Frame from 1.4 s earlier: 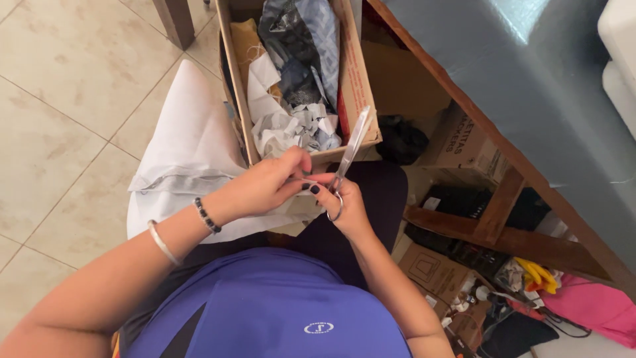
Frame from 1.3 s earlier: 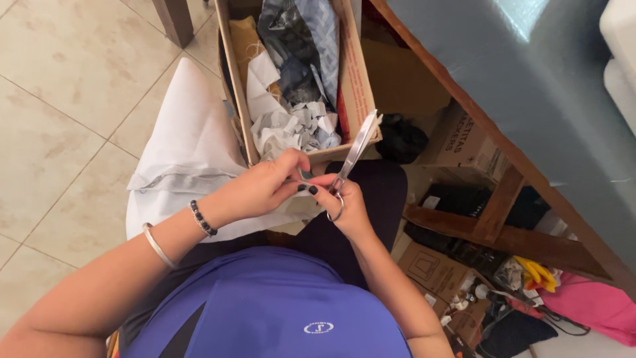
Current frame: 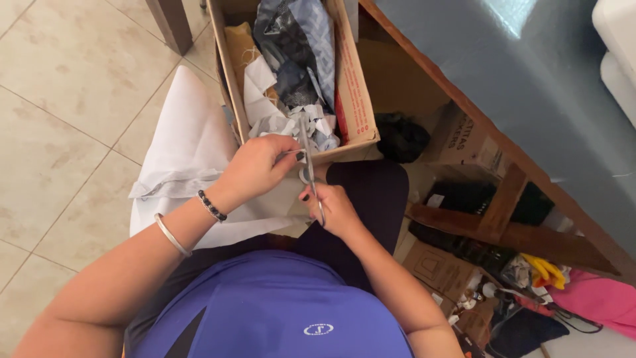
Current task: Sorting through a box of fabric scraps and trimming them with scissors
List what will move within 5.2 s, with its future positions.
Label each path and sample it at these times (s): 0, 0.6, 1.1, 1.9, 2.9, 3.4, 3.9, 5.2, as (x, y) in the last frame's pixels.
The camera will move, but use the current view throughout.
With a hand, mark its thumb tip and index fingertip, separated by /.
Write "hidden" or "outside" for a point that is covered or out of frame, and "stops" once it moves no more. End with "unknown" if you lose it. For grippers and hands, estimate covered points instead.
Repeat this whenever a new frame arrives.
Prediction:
metal scissors: (309, 169) (309, 182) (309, 182) (312, 179) (307, 179) (311, 170) (308, 183) (306, 180)
left hand: (294, 155)/(297, 153) (296, 162)/(296, 135) (299, 160)/(299, 155) (287, 149)/(300, 129) (296, 157)/(297, 155) (291, 154)/(295, 152) (293, 161)/(299, 110) (294, 162)/(299, 120)
right hand: (302, 198)/(302, 199) (301, 208)/(304, 213) (300, 205)/(304, 217) (305, 200)/(303, 207) (302, 203)/(301, 211) (303, 191)/(303, 197) (299, 205)/(302, 209) (299, 205)/(300, 211)

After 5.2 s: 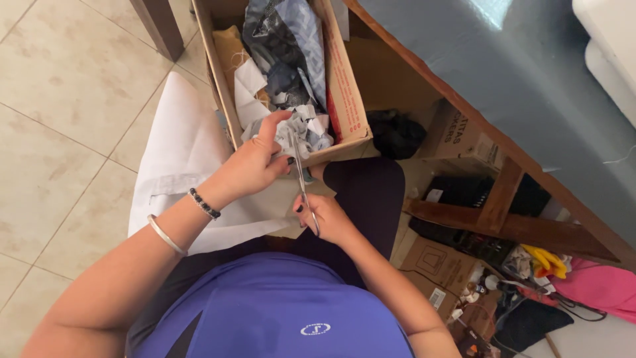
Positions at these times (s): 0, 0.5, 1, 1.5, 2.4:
metal scissors: (301, 181) (302, 184) (300, 184) (306, 182) (306, 167)
light gray fabric strip: (187, 183) (279, 156) (285, 143) stops
left hand: (286, 163)/(290, 121) (287, 159)/(290, 155) (281, 153)/(284, 131) (280, 153)/(281, 148) (274, 153)/(284, 149)
right hand: (295, 206)/(297, 212) (295, 208)/(296, 216) (292, 209)/(294, 214) (300, 203)/(298, 217) (300, 193)/(300, 205)

